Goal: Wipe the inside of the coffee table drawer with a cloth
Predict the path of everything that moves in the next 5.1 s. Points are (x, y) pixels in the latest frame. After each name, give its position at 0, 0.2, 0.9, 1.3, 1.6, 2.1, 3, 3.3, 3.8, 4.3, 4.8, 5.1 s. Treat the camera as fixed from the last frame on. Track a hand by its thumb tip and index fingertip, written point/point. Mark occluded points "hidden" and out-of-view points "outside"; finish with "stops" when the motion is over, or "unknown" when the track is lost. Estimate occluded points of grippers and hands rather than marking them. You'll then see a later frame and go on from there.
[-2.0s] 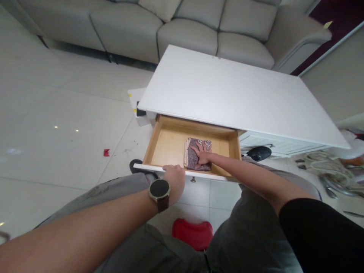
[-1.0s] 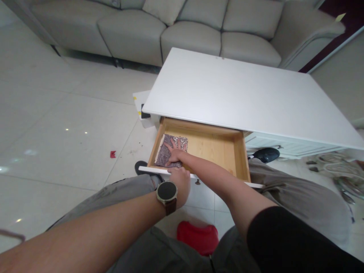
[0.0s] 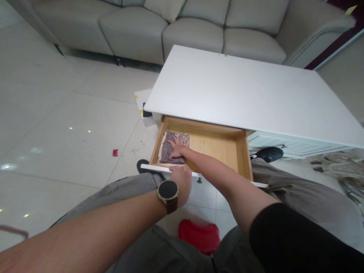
purple patterned cloth: (174, 148) (176, 136) (223, 144) (223, 154) (249, 148) (253, 170) (220, 161) (171, 164) (193, 168) (246, 175) (153, 165) (155, 171)
left hand: (186, 175)/(184, 174) (186, 175)/(185, 173) (186, 175)/(186, 174) (185, 171)/(185, 174) (186, 171)/(186, 176) (184, 169)/(185, 172) (186, 163)/(186, 164) (157, 149)/(160, 148) (171, 141)/(168, 139) (173, 143)/(171, 141) (170, 140)/(169, 138) (169, 138)/(167, 136)
right hand: (170, 160)/(167, 140) (169, 147)/(170, 130) (224, 153)/(219, 137) (230, 161)/(220, 151) (252, 151)/(242, 142) (261, 170)/(244, 166) (224, 164)/(215, 163) (171, 165)/(167, 164) (195, 171)/(187, 170) (249, 178)/(241, 176) (154, 172)/(153, 161) (158, 181)/(153, 165)

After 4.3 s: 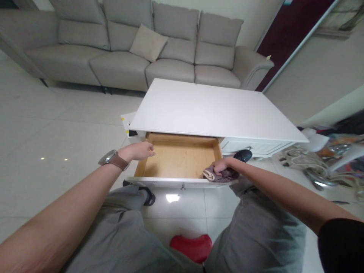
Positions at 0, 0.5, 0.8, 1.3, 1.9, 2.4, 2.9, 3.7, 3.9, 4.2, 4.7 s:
purple patterned cloth: (220, 174) (138, 176) (139, 181) (207, 179) (206, 161) (205, 152) stops
wooden drawer with white front: (182, 161) (183, 160) (184, 160) (182, 160) (183, 150) (185, 146) stops
left hand: (155, 153)/(154, 153) (151, 151)/(151, 150) (151, 150)/(150, 149) (153, 153)/(153, 152) (145, 149)/(143, 150) (150, 151)/(145, 152) (151, 151)/(148, 152) (152, 151)/(148, 152) unknown
right hand: (222, 176)/(217, 176) (138, 181)/(137, 172) (143, 190)/(137, 175) (217, 187)/(206, 176) (213, 167)/(204, 156) (212, 158)/(204, 148) stops

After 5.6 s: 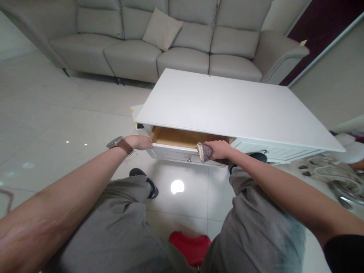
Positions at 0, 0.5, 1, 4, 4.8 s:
purple patterned cloth: (205, 152) (174, 147) (156, 144) hidden (222, 150)
left hand: (155, 148)/(153, 147) (147, 146)/(148, 143) (143, 139)/(143, 143) (149, 135)/(150, 137) (160, 139)/(158, 139)
right hand: (209, 159)/(204, 147) (170, 153)/(165, 143) (149, 150)/(145, 140) unknown

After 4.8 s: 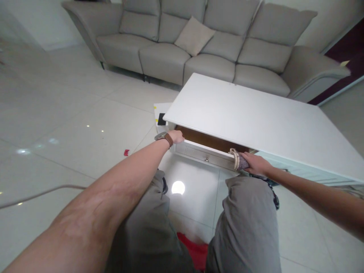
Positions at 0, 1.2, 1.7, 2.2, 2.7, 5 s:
purple patterned cloth: (241, 161) (219, 154) (220, 152) (221, 152) (220, 152) (225, 157)
wooden drawer with white front: (209, 149) (207, 148) (211, 144) (216, 145) (209, 144) (203, 152)
left hand: (184, 138)/(181, 138) (181, 144)/(182, 141) (184, 142)/(184, 139) (193, 151)/(192, 144) (188, 148)/(188, 137) unknown
right hand: (244, 167)/(237, 154) (220, 159)/(218, 149) (219, 158)/(217, 148) (220, 158)/(217, 147) (219, 158)/(217, 148) (223, 163)/(217, 152)

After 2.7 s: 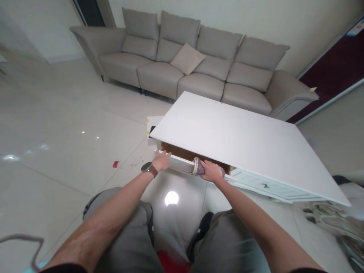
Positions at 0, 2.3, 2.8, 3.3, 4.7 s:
wooden drawer with white front: (192, 161) (188, 167) (188, 165) (193, 162) (193, 159)

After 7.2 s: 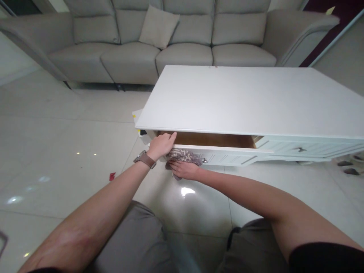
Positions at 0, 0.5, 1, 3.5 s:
left hand: (177, 133)/(174, 144) (176, 136)/(173, 144) (177, 138)/(173, 144) (176, 143)/(175, 146)
right hand: (175, 171)/(172, 168) (181, 174)/(181, 175) unknown

